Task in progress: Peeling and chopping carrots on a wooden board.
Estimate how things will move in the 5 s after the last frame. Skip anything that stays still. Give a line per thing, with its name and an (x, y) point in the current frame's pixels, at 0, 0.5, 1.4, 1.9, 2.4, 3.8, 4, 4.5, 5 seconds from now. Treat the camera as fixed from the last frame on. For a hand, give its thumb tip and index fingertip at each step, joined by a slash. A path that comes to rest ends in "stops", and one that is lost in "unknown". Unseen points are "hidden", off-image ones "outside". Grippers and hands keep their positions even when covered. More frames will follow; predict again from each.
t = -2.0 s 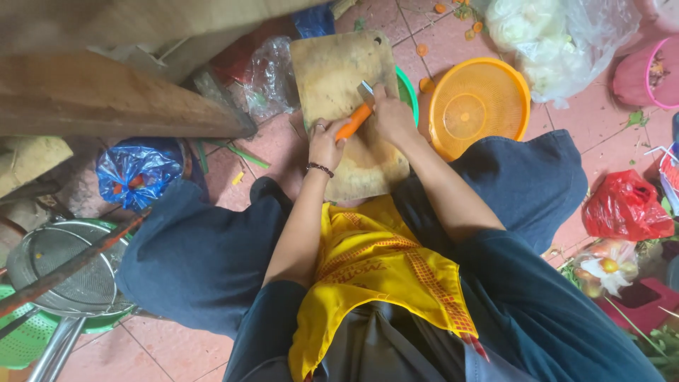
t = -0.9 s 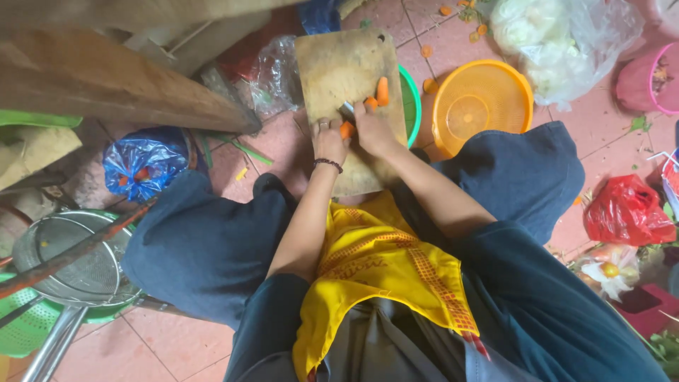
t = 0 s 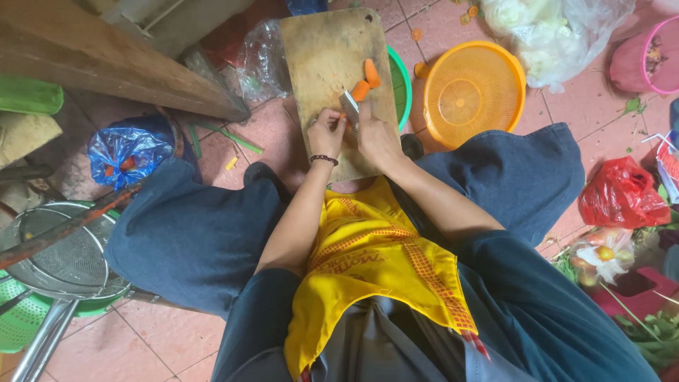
crinkle-cut knife: (349, 105) (346, 107) (339, 108) (338, 101) (342, 96) (376, 97) (369, 106) (358, 102) (352, 101)
left hand: (344, 118)/(339, 117) (346, 122)/(342, 121) (343, 126)/(339, 118) (339, 120)/(338, 115) (340, 115)/(337, 109) (342, 120)/(353, 113) (340, 119)/(352, 114) (341, 127)/(342, 108) (348, 126)/(345, 110)
right hand: (361, 126)/(365, 108) (357, 129)/(354, 99) (356, 127)/(350, 96) (353, 123)/(345, 92) (355, 112)/(350, 90) (381, 111)/(388, 98) (376, 120)/(383, 106) (362, 118)/(369, 109) (362, 115)/(365, 101)

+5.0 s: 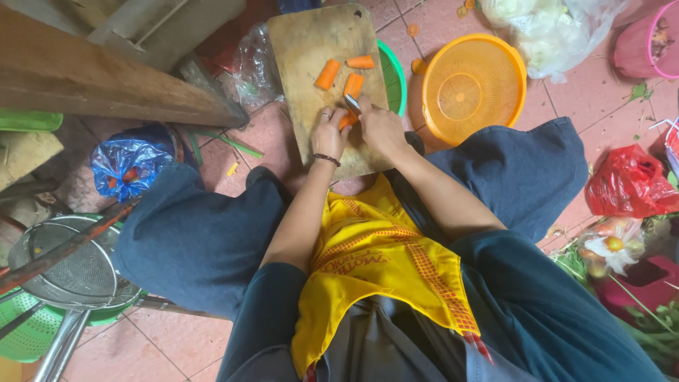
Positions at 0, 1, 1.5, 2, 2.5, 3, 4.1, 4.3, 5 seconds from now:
crinkle-cut knife: (351, 104) (347, 102) (348, 99) (347, 104) (355, 108) (351, 133) (343, 100) stops
carrot chunk: (353, 85) (353, 85) (353, 85) (353, 85) (353, 85) (345, 72) (343, 105) (343, 112) (342, 113)
left hand: (349, 129)/(345, 113) (344, 121)/(345, 111) (342, 121)/(343, 117) (339, 123)/(338, 120) (337, 115)/(336, 114) (345, 82)/(346, 60) (343, 113)/(341, 108) stops
right hand: (362, 118)/(365, 103) (356, 113)/(359, 104) (355, 112)/(359, 97) (352, 114)/(357, 97) (356, 117)/(359, 99) (356, 133)/(348, 118) (354, 110)/(354, 98) stops

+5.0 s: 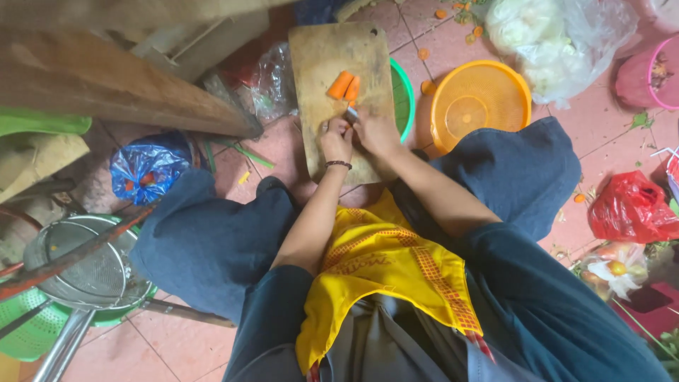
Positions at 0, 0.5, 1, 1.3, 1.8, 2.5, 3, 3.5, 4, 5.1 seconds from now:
crinkle-cut knife: (352, 115) (366, 107) (349, 114) (350, 114) (349, 111) (352, 108) (345, 107) (344, 109) (357, 118) (415, 95)
left hand: (349, 130)/(345, 125) (346, 138)/(348, 122) (346, 136)/(344, 124) (345, 140)/(346, 127) (347, 129)/(347, 119) (345, 131)/(345, 123) (342, 129)/(341, 125) (339, 129)/(339, 126) (336, 127)/(336, 116) (378, 95)/(375, 77)
right hand: (356, 124)/(362, 112) (371, 118)/(378, 104) (355, 125)/(359, 114) (358, 126)/(361, 117) (360, 124)/(360, 111) (356, 118)/(362, 104) (351, 118)/(357, 106) (350, 121)/(356, 108) (355, 110)/(362, 99) (416, 96)/(427, 89)

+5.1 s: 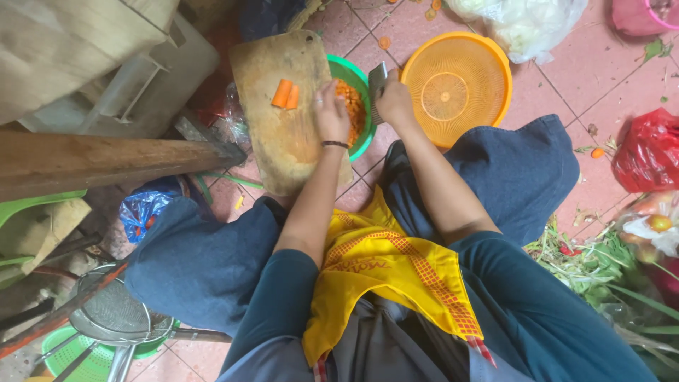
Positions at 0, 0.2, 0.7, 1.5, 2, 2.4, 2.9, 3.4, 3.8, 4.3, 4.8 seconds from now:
crinkle-cut knife: (378, 87) (336, 111) (338, 115) (310, 121) (317, 119) (306, 122) (309, 122) (314, 122) (307, 122) (327, 108) (309, 125)
tapered carrot tip piece: (293, 97) (298, 96) (301, 140) (301, 140) (294, 142) (295, 144) (296, 147) (298, 149) (298, 149) (299, 148) (290, 151)
left hand: (339, 98)/(332, 81) (305, 103)/(295, 88) (303, 135)/(298, 124) (317, 134)/(307, 125) (317, 140)/(305, 131) (309, 138)/(306, 131) (310, 136)/(308, 133) (314, 139)/(304, 131) (312, 135)/(308, 130) (317, 141)/(305, 128) (312, 137)/(301, 130)
right hand: (378, 88)/(388, 79) (342, 122)/(350, 108) (344, 130)/(348, 112) (317, 131)/(319, 121) (321, 129)/(324, 113) (314, 132)/(317, 123) (315, 132)/(319, 121) (320, 130)/(324, 116) (318, 134)/(319, 121) (327, 116)/(334, 101) (317, 132)/(321, 117)

